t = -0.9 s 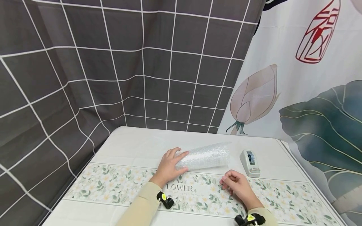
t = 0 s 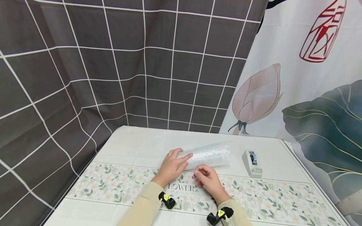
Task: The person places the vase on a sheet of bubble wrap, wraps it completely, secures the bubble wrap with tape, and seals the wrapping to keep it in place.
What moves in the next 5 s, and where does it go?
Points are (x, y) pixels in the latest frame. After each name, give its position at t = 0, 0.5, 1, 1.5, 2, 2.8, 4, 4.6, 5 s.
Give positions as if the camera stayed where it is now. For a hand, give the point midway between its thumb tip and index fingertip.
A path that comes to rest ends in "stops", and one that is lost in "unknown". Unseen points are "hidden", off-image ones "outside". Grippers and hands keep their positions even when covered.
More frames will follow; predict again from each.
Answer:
strip of clear tape: (195, 171) (193, 170) (193, 168) (192, 169) (193, 168) (196, 163) hidden hidden hidden
right hand: (197, 173) (195, 171) (195, 171) (194, 171) (195, 171) (202, 162) (197, 160) (198, 158) (215, 152)

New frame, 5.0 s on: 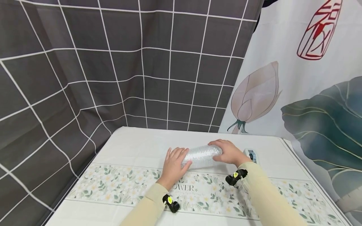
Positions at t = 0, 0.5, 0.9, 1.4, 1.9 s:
left hand: (192, 155) (193, 159) (200, 164) (194, 156) (193, 156)

